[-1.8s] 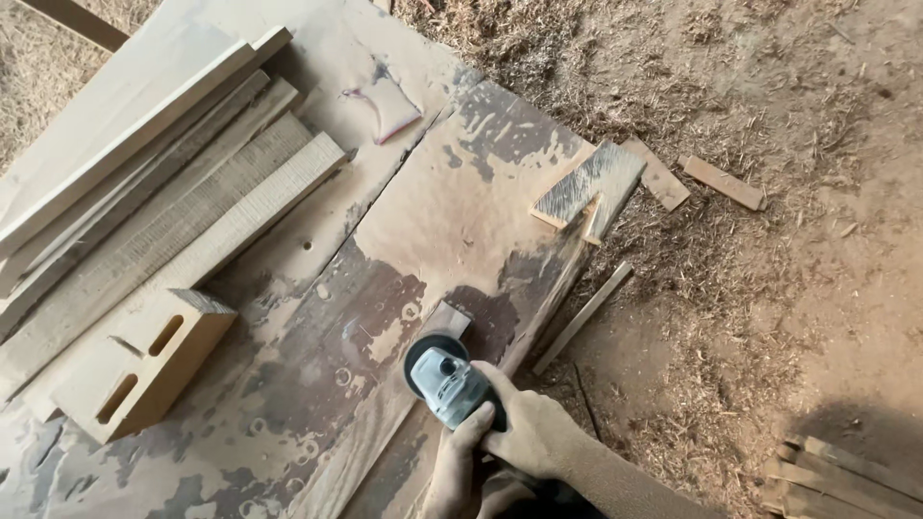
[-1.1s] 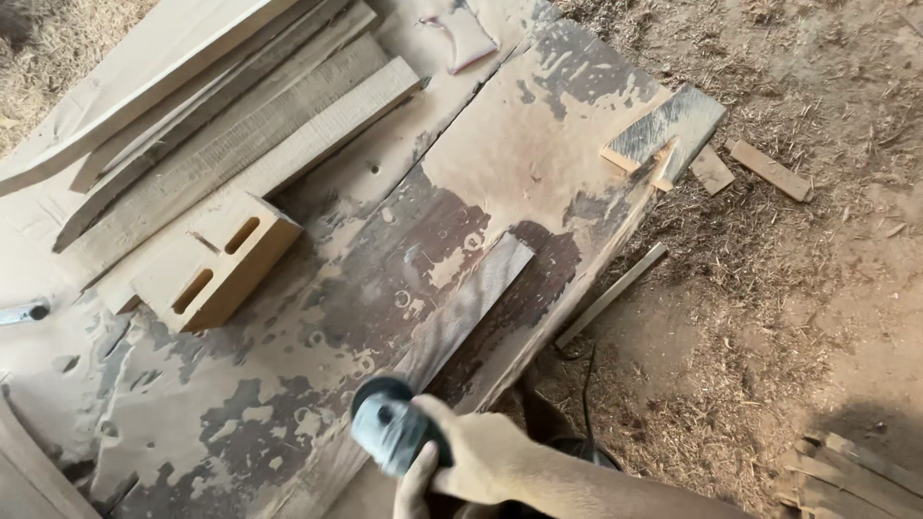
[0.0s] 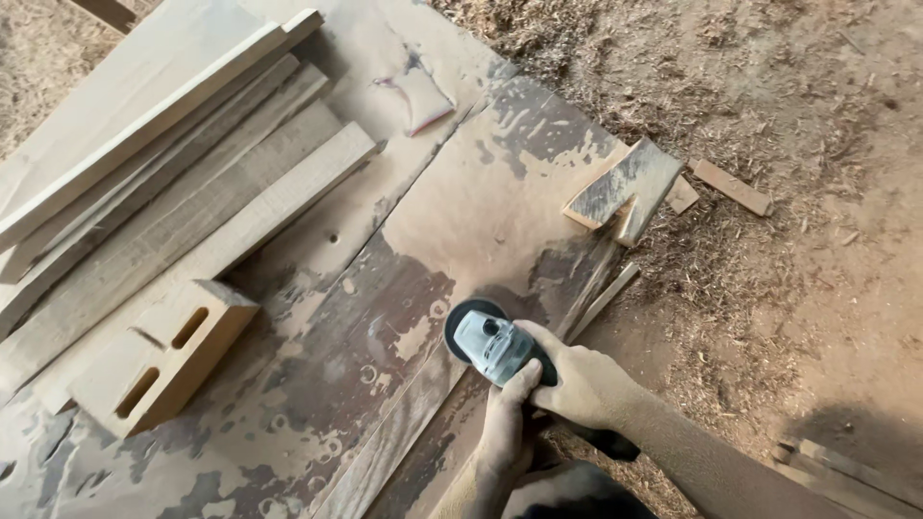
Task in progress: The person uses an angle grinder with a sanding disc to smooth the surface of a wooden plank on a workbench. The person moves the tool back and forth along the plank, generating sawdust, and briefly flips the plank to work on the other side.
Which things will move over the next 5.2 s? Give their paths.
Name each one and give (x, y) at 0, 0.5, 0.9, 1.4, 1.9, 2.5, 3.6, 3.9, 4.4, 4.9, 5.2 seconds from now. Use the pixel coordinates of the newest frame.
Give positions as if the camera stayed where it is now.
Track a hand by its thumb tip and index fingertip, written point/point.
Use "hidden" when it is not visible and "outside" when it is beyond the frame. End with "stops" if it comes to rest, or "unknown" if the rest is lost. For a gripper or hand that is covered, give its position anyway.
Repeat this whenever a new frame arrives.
angle grinder with sanding disc: (512, 359) (500, 405) (516, 365) (498, 372) (358, 502) outside outside outside outside outside outside
left hand: (530, 367)/(538, 358) (528, 410)/(527, 385) (534, 375)/(530, 362) (521, 385)/(524, 375) outside/(367, 492) outside outside outside outside outside outside
right hand: (531, 392)/(521, 317) (527, 436)/(517, 357) (530, 400)/(524, 326) (520, 404)/(509, 332) (398, 512)/(362, 450) outside outside outside outside outside outside/(352, 499)

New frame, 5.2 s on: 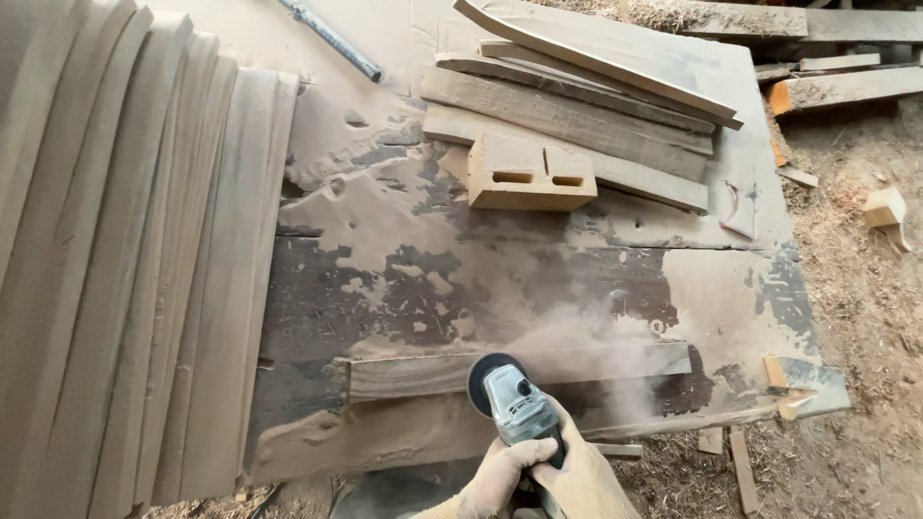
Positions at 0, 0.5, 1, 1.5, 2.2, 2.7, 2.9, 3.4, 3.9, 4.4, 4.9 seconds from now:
angle grinder with sanding disc: (528, 420) (610, 420) (453, 393) (426, 404) (467, 410) (507, 411) (522, 414) (586, 401) (522, 396) (429, 411) (467, 409)
left hand: (545, 443)/(550, 431) (626, 447)/(622, 440) (476, 419)/(470, 393) (444, 420)/(448, 405) (483, 431)/(492, 418) (520, 431)/(527, 417) (535, 435)/(542, 422) (604, 420)/(609, 421) (538, 430)/(534, 403) (445, 433)/(445, 409) (484, 433)/(489, 412)
right hand: (535, 465)/(546, 388) (608, 453)/(620, 414) (468, 438)/(473, 375) (432, 443)/(441, 370) (476, 456)/(488, 378) (511, 455)/(528, 380) (524, 459)/(543, 383) (591, 439)/(612, 390) (530, 442)/(534, 391) (434, 455)/(442, 379) (479, 458)/(488, 382)

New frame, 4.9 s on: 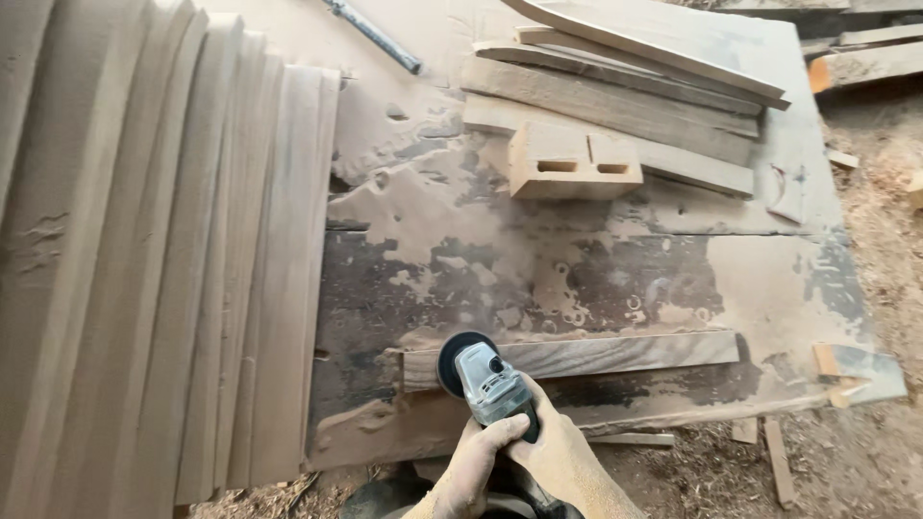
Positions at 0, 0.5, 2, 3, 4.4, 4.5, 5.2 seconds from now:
angle grinder with sanding disc: (500, 396) (573, 397) (481, 410) (520, 416) (459, 395) (463, 398) (535, 404)
left hand: (518, 420)/(520, 401) (591, 420)/(595, 410) (498, 436)/(499, 410) (535, 441)/(537, 420) (482, 418)/(480, 393) (484, 417)/(483, 395) (549, 425)/(552, 409)
right hand: (512, 444)/(521, 371) (578, 439)/(598, 383) (489, 456)/(499, 383) (525, 464)/(540, 387) (462, 438)/(473, 376) (468, 440)/(480, 374) (539, 450)/(560, 382)

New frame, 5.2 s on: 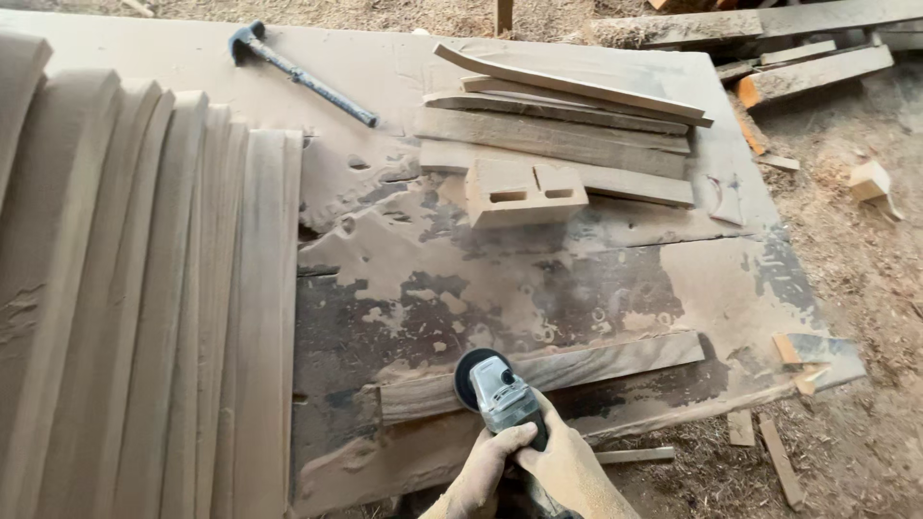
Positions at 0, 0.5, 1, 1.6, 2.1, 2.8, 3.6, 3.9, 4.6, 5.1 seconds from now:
angle grinder with sanding disc: (512, 409) (618, 392) (433, 415) (470, 422) (518, 428) (529, 407) (488, 421) (572, 414) (432, 430) (470, 436)
left hand: (526, 428)/(530, 413) (634, 414)/(629, 417) (460, 435)/(451, 411) (488, 443)/(483, 419) (535, 447)/(538, 433) (552, 435)/(546, 414) (504, 437)/(510, 429) (587, 433)/(592, 429) (457, 451)/(450, 425) (490, 455)/(485, 429)
right hand: (520, 453)/(533, 385) (616, 422)/(621, 399) (455, 459)/(452, 394) (482, 463)/(484, 394) (529, 473)/(535, 399) (538, 448)/(537, 402) (499, 464)/(505, 396) (577, 452)/(589, 403) (446, 469)/(444, 408) (485, 480)/(486, 407)

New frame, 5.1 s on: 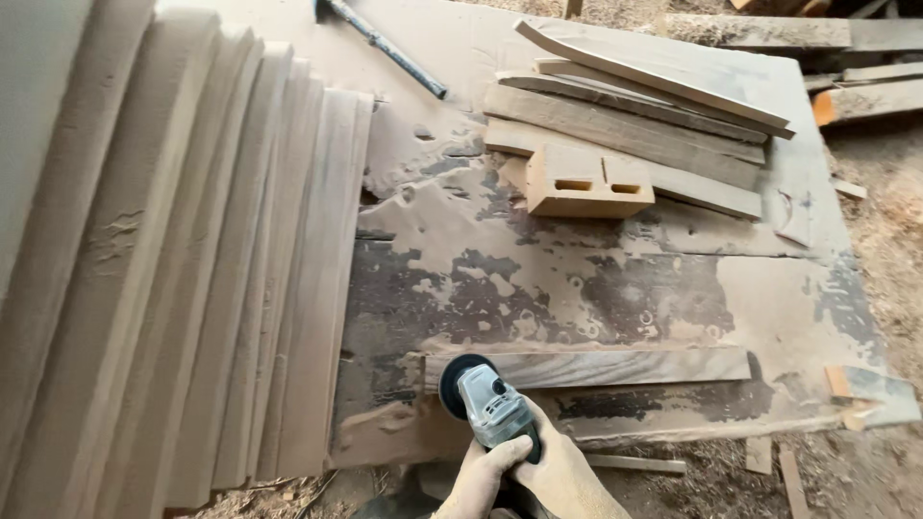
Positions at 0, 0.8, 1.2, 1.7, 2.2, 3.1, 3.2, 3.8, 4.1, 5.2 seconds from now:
angle grinder with sanding disc: (502, 420) (662, 458) (548, 400) (508, 414) (596, 421) (734, 481) (741, 489) outside outside outside
curved wood-grain plank: (588, 369) (588, 369) (588, 369) (588, 369) (588, 369) (610, 398) (612, 399) (575, 402) (564, 402) (606, 391)
left hand: (520, 440)/(516, 415) (678, 480)/(677, 468) (569, 431)/(559, 407) (526, 439)/(519, 433) (611, 444)/(617, 437) (415, 398)/(422, 372) (411, 397)/(423, 376) (396, 418)/(389, 387) (436, 427)/(427, 400) (415, 383)/(422, 387)
right hand: (514, 463)/(520, 394) (658, 476)/(673, 438) (555, 444)/(560, 392) (518, 460)/(523, 392) (602, 464)/(622, 407) (720, 482)/(706, 463) (716, 492)/(699, 470) outside outside outside/(722, 513)

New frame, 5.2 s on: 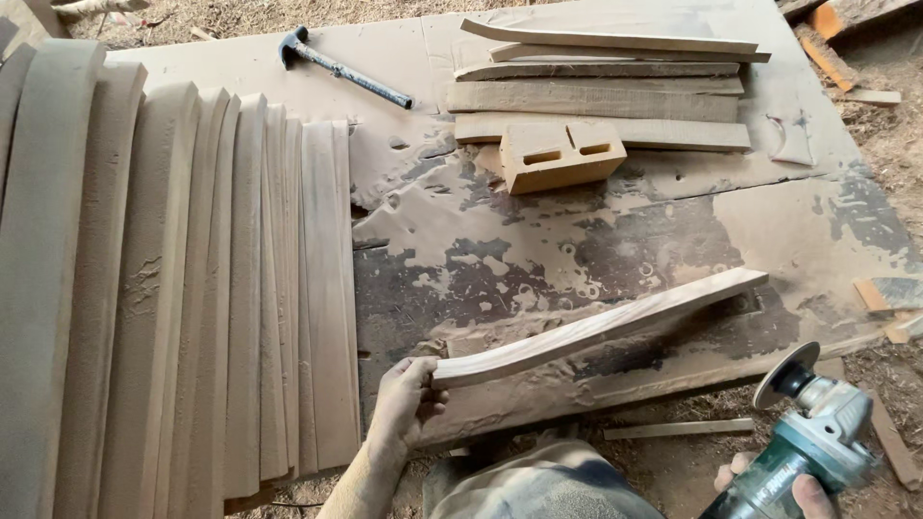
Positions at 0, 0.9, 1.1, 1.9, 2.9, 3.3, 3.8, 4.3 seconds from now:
angle grinder with sanding disc: (808, 447) outside outside (818, 510) (581, 375) (483, 380) (499, 382) (498, 380)
curved wood-grain plank: (601, 329) (550, 364) (551, 363) (581, 363) (593, 328) stops
left hand: (431, 361)/(438, 365) (419, 374)/(408, 359) (418, 372)/(407, 357) (440, 386)/(426, 362) (482, 417)/(470, 400) (502, 386)/(502, 378) (520, 392)/(517, 387) (520, 388)/(517, 384)
right hand: (797, 476)/(768, 447) outside/(820, 518) outside/(810, 513) outside/(781, 508) (567, 405)/(592, 360) (492, 407)/(493, 346) (513, 406)/(511, 346) (512, 404)/(505, 345)

